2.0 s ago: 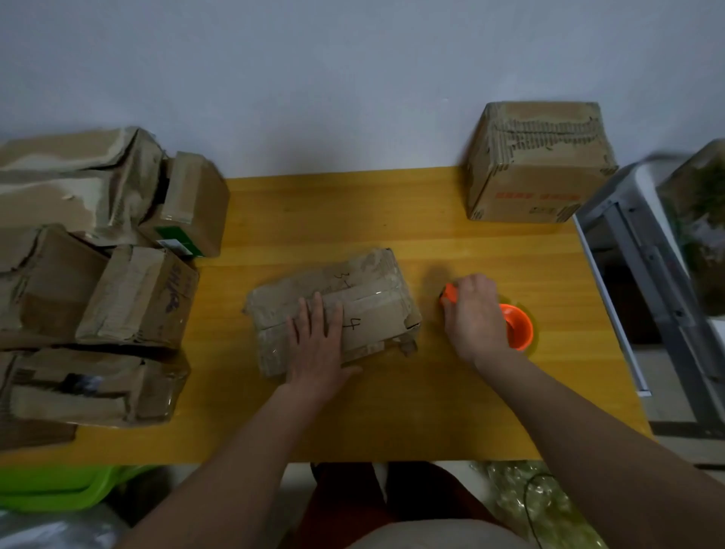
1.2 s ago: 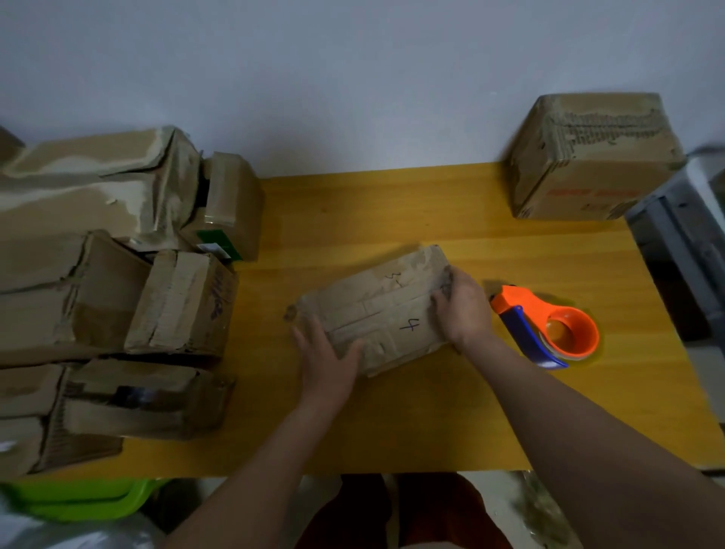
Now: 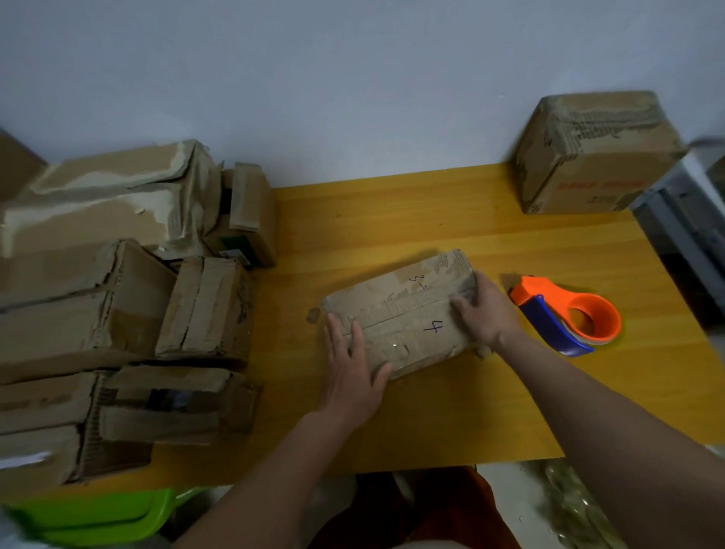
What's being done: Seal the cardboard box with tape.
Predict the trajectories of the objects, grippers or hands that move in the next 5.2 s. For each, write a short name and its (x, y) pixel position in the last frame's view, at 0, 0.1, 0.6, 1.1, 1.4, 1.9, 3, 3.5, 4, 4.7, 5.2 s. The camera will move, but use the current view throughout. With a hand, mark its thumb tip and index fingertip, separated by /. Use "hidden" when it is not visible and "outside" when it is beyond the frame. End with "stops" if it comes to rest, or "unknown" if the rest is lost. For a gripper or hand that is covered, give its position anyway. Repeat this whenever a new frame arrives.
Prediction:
orange and blue tape dispenser: (565, 315) (565, 315) (565, 315) (561, 307) (533, 275) (530, 280) (519, 297) (505, 293) (504, 293) (538, 329) (544, 338)
left hand: (394, 361)/(351, 317) (400, 367)/(342, 312) (455, 364)/(464, 298) (469, 337)/(457, 283) (457, 276)/(425, 253) (469, 222)/(488, 233) (437, 229)/(443, 233) (436, 241)/(431, 246) (442, 249)/(439, 253) (447, 252)/(441, 252) (469, 345)/(468, 277)
right hand: (453, 294)/(471, 273) (458, 296)/(471, 275) (522, 308)/(532, 295) (554, 324)/(569, 321) (552, 295)/(582, 296) (550, 289)/(537, 291) (513, 291)/(515, 302) (486, 275)/(503, 288) (484, 272)/(499, 287) (522, 313)/(547, 334) (532, 327)/(551, 344)

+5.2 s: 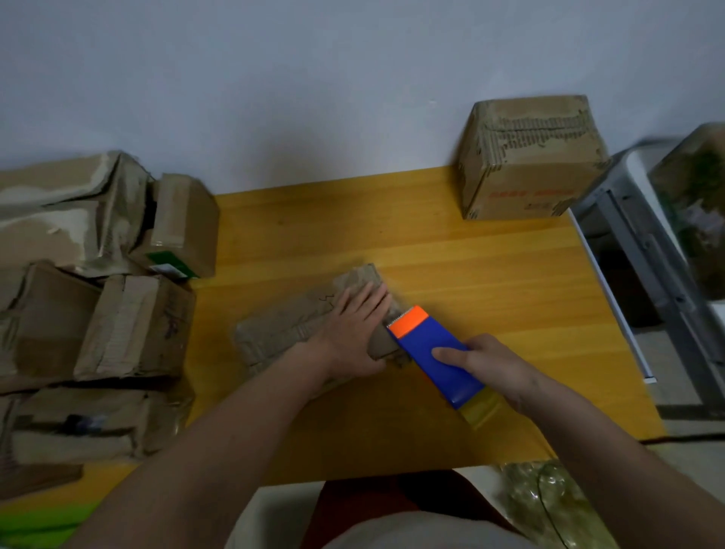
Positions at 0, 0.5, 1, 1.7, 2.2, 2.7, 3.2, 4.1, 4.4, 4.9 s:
cardboard box marked 4: (318, 332) (321, 326) (323, 322) (325, 335) (322, 341) (316, 348) (311, 345) (298, 334) stops
orange and blue tape dispenser: (441, 361) (451, 371) (470, 370) (448, 340) (506, 320) (498, 332) stops
left hand: (386, 361)/(389, 293) (398, 337)/(385, 283) (397, 329)/(394, 279) (407, 304)/(381, 270) (406, 307)/(370, 270) (403, 318)/(357, 276) (392, 316)/(357, 277) (387, 334)/(340, 282) (384, 335)/(339, 282) (381, 336)/(336, 282)
right hand: (429, 351)/(443, 368) (438, 359)/(448, 380) (450, 357)/(466, 382) (436, 327)/(455, 335) (488, 341)/(511, 323) (445, 326)/(446, 325) (392, 314)/(387, 307) (364, 284)/(361, 274) (362, 270)/(355, 263) (351, 267)/(351, 256)

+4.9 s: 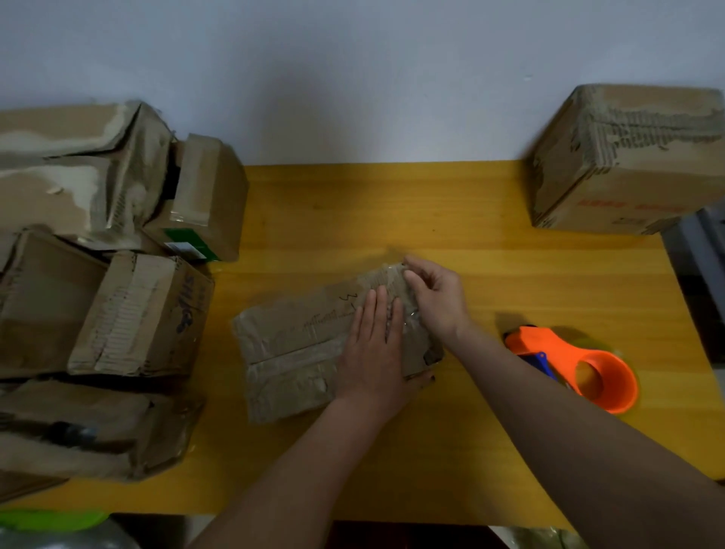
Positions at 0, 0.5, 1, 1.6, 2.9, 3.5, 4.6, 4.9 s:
cardboard box marked 4: (334, 344) (335, 346) (336, 336) (341, 352) (356, 356) (364, 351) (372, 355) (372, 355)
orange and blue tape dispenser: (572, 367) (572, 367) (572, 367) (572, 367) (572, 367) (566, 363) (530, 342) (537, 344)
left hand: (436, 361)/(389, 290) (436, 361)/(383, 292) (410, 356)/(396, 293) (445, 429)/(390, 325) (434, 405)/(401, 340) (443, 389)/(471, 333) (497, 274)/(502, 285) (492, 240)/(497, 284)
right hand: (406, 273)/(405, 259) (390, 270)/(387, 272) (431, 347)/(424, 324) (427, 335)/(427, 335) (457, 367)/(471, 377) (553, 395)/(577, 382) (560, 383)/(548, 368) (556, 385)/(557, 367)

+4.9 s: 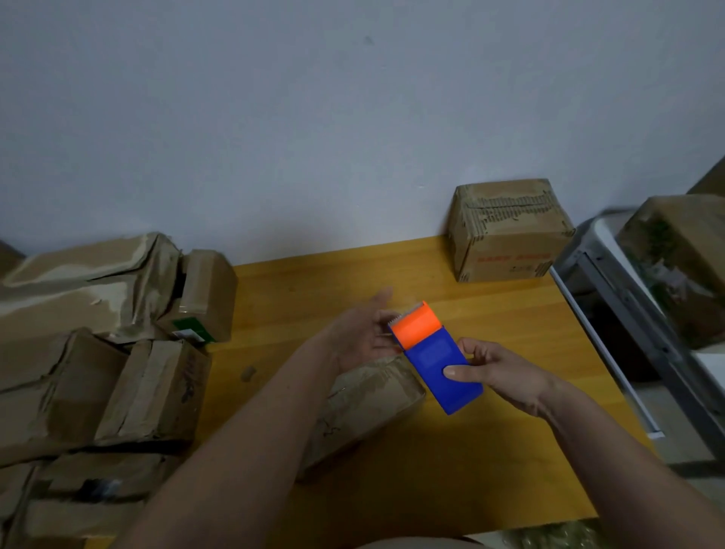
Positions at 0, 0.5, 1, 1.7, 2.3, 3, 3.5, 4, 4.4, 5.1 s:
cardboard box marked 4: (348, 405) (348, 405) (348, 405) (348, 405) (340, 405) (338, 396) (341, 398) (337, 396) stops
orange and blue tape dispenser: (436, 358) (433, 363) (437, 376) (423, 368) (423, 369) (454, 403) (470, 431) (471, 429) (489, 427) (476, 383)
left hand: (393, 293)/(408, 322) (388, 324)/(392, 326) (375, 309)/(375, 320) (381, 319)/(369, 327) (373, 323)/(371, 326) (377, 358)/(384, 323) (392, 380)/(396, 340) (411, 408)/(412, 363) (413, 390)/(410, 349) (411, 385)/(399, 339)
right hand: (440, 378)/(448, 370) (431, 365)/(425, 363) (427, 367)/(430, 378) (407, 348)/(424, 363) (407, 349)/(424, 365) (438, 387)/(467, 403) (454, 416)/(473, 433) (456, 417)/(473, 440) (468, 410)/(498, 427) (467, 374)/(490, 389)

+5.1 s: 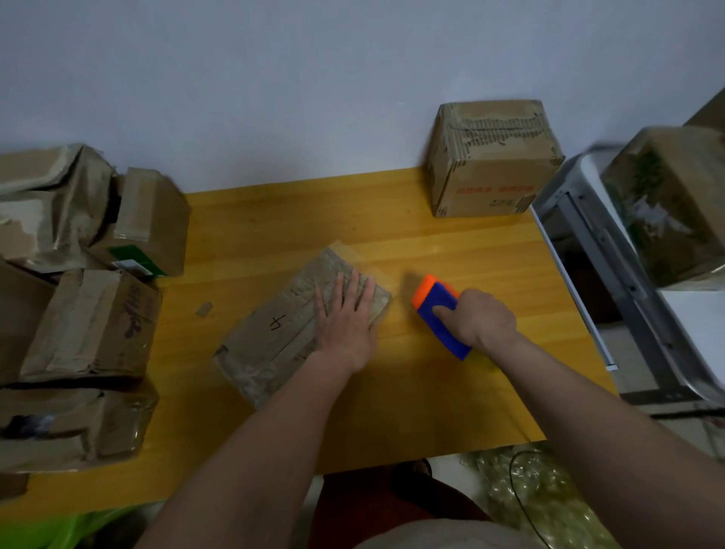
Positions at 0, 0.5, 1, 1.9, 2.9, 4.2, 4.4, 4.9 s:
cardboard box marked 4: (302, 327) (303, 331) (275, 345) (256, 336) (263, 343) (274, 331) (292, 308) (353, 233)
orange and blue tape dispenser: (446, 317) (477, 323) (469, 330) stops
left hand: (378, 320)/(368, 272) (393, 297)/(358, 259) (364, 337)/(333, 281) (337, 357)/(308, 288) (336, 360)/(307, 290) (203, 355)/(192, 367) (218, 318)/(211, 329) (301, 250)/(272, 236)
right hand: (438, 307)/(461, 322) (463, 333)/(487, 327) (356, 330)/(350, 312) (330, 297)/(331, 284) (303, 271)/(312, 282) (343, 300)/(333, 311) (361, 290)/(364, 299) (409, 236)/(421, 231)

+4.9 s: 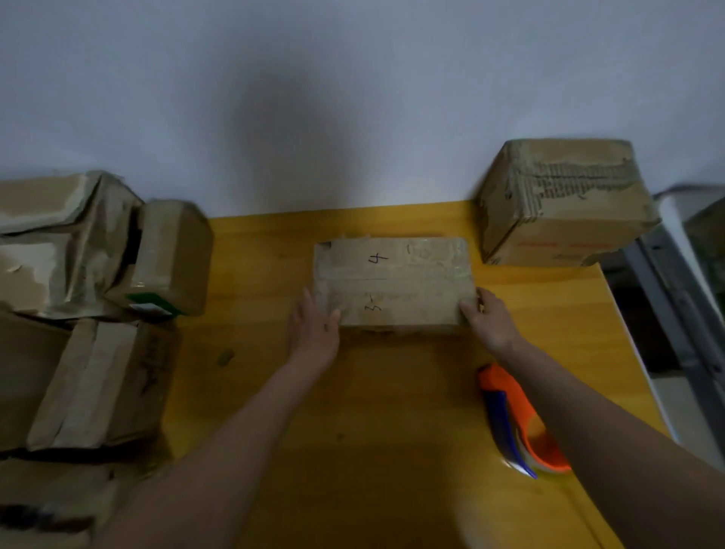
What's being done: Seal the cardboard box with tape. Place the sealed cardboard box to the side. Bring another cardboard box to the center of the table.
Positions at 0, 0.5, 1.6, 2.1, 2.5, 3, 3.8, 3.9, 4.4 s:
cardboard box marked 4: (393, 283) (402, 237) (408, 225) stops
orange and blue tape dispenser: (519, 421) (519, 421) (519, 421) (519, 421) (519, 421) (519, 421) (519, 421) (529, 416) (535, 393)
small cardboard box with shiny old tape: (66, 483) (66, 483) (66, 483) (132, 462) (152, 456) (321, 408) (426, 391) (426, 390) (420, 389)
left hand: (336, 308)/(303, 286) (375, 306)/(392, 254) (173, 376)/(172, 352) outside (23, 494)/(9, 464) (259, 442)/(240, 403) (455, 463)/(445, 382) (455, 451)/(443, 378) (441, 456)/(445, 376)
right hand: (461, 299)/(472, 289) (470, 263)/(466, 257) (224, 392)/(216, 356) (54, 505)/(98, 455) (112, 490)/(149, 460) (342, 421)/(353, 402) (489, 396)/(488, 379) (522, 391)/(523, 391) (530, 426)/(542, 425)

